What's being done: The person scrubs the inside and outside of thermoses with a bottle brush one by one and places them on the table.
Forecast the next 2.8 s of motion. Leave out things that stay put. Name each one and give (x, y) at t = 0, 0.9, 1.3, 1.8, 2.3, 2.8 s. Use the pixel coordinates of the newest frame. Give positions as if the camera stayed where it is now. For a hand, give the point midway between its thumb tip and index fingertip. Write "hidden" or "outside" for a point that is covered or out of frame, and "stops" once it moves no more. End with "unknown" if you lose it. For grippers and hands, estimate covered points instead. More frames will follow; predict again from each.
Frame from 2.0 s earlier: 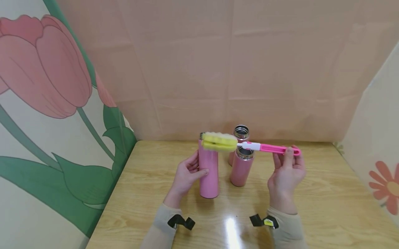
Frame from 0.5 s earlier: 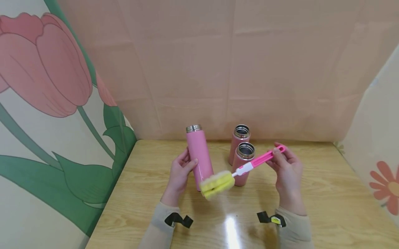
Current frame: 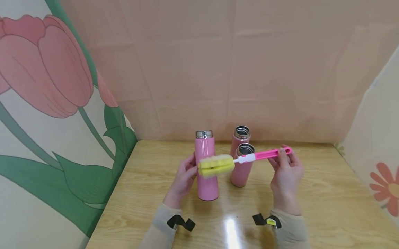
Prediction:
yellow sponge bottle brush with pink handle: (246, 158) (249, 153) (248, 153) (250, 149) (248, 149) hidden
right hand: (289, 146) (296, 147) stops

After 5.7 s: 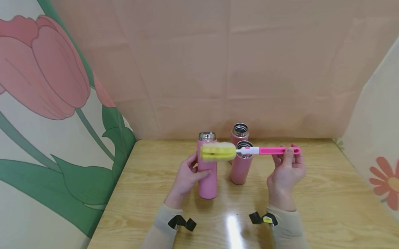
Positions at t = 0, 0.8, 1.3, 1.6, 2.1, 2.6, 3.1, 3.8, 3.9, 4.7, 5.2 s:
pink thermos: (208, 165) (209, 166) (209, 166) (209, 167) (205, 163) (206, 162) (203, 162) (199, 158) (198, 158) (204, 164) (204, 167)
yellow sponge bottle brush with pink handle: (249, 151) (251, 146) (252, 144) (252, 145) (250, 150) (249, 152) (245, 155) (240, 165) (240, 165) (247, 152) (246, 150)
left hand: (215, 160) (215, 160) (216, 160) (216, 160) (208, 156) (208, 156) (207, 156) (202, 152) (202, 152) (206, 154) (209, 158)
right hand: (298, 145) (300, 145) (301, 145) (301, 145) (297, 143) (294, 143) (290, 143) (279, 142) (278, 143) (294, 143) (293, 144)

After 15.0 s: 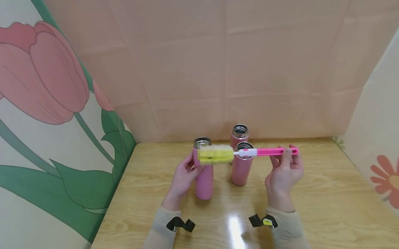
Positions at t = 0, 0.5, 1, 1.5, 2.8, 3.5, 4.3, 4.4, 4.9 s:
yellow sponge bottle brush with pink handle: (247, 152) (247, 152) (247, 151) (242, 159) (243, 160) (246, 153) stops
left hand: (208, 158) (209, 159) (207, 157) (202, 154) (199, 151) (209, 158) (209, 157) (209, 158) (206, 156)
right hand: (296, 145) (296, 146) (295, 145) (286, 142) (284, 143) (293, 145) (298, 147) stops

